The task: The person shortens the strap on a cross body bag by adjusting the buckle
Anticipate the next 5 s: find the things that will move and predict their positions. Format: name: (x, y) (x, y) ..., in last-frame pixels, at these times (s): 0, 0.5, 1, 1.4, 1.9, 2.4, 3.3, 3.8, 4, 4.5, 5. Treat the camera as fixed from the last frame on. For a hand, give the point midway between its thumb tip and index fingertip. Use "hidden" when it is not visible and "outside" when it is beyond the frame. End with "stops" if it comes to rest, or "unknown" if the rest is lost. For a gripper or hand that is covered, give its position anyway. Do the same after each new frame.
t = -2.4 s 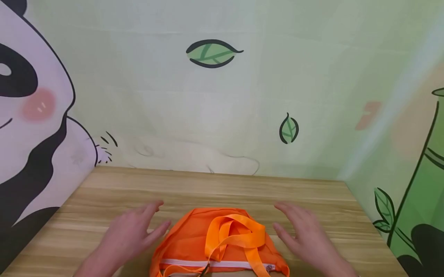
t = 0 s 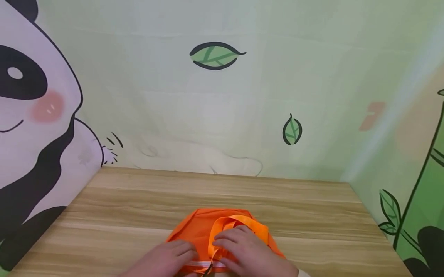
left hand: (200, 259) (201, 265) (198, 258) (200, 256) (204, 252) (206, 247) (204, 239) (204, 238) (204, 234) stops
right hand: (214, 244) (213, 247) (219, 246) (221, 242) (225, 237) (225, 232) (218, 234) (216, 236) (214, 235) (210, 236) (207, 238)

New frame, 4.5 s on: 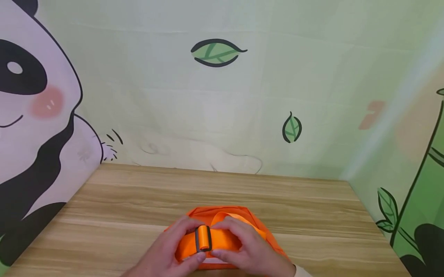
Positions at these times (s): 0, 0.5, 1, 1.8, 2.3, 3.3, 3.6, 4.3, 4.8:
left hand: (206, 231) (207, 231) (199, 224) (207, 230) (205, 230) (206, 233) (200, 229) (204, 233) (208, 236)

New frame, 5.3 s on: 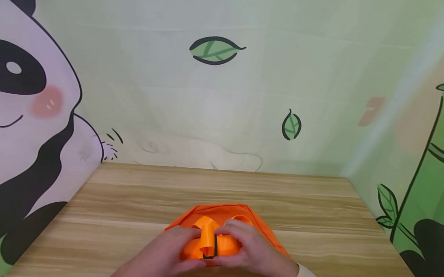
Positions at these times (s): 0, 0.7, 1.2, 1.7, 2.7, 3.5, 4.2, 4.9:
left hand: (207, 242) (182, 240) (163, 239) (172, 236) (208, 236) (205, 233) (204, 231) (199, 225)
right hand: (211, 239) (223, 234) (226, 234) (221, 233) (213, 233) (218, 232) (210, 233) (216, 230)

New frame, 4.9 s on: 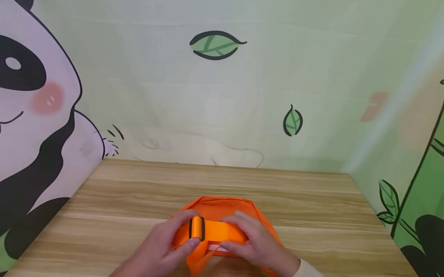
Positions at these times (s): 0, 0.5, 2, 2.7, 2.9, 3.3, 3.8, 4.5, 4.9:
left hand: (200, 221) (200, 222) (201, 225) (203, 228) (203, 226) (205, 228) (204, 227) (198, 226) (203, 233)
right hand: (217, 226) (216, 224) (220, 227) (216, 227) (216, 226) (214, 226) (205, 230) (215, 231) (210, 234)

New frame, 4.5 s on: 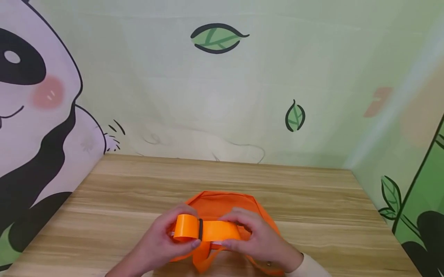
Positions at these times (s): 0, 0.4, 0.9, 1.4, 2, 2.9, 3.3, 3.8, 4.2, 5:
left hand: (200, 221) (204, 228) (208, 232) (208, 234) (195, 236) (161, 231) (173, 235) (212, 223) (210, 222) (207, 224)
right hand: (216, 227) (211, 229) (207, 229) (209, 229) (218, 227) (231, 220) (228, 220) (219, 221) (217, 221) (222, 223)

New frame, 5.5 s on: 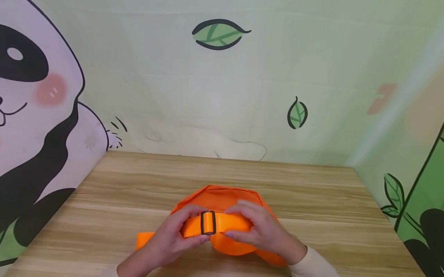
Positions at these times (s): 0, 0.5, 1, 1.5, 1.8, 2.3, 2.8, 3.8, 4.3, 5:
left hand: (207, 219) (207, 218) (209, 216) (197, 209) (196, 209) (199, 212) (206, 217) (202, 214) (202, 216) (202, 213)
right hand: (221, 218) (214, 221) (210, 221) (220, 219) (219, 219) (214, 220) (209, 221) (216, 221) (215, 219) (216, 216)

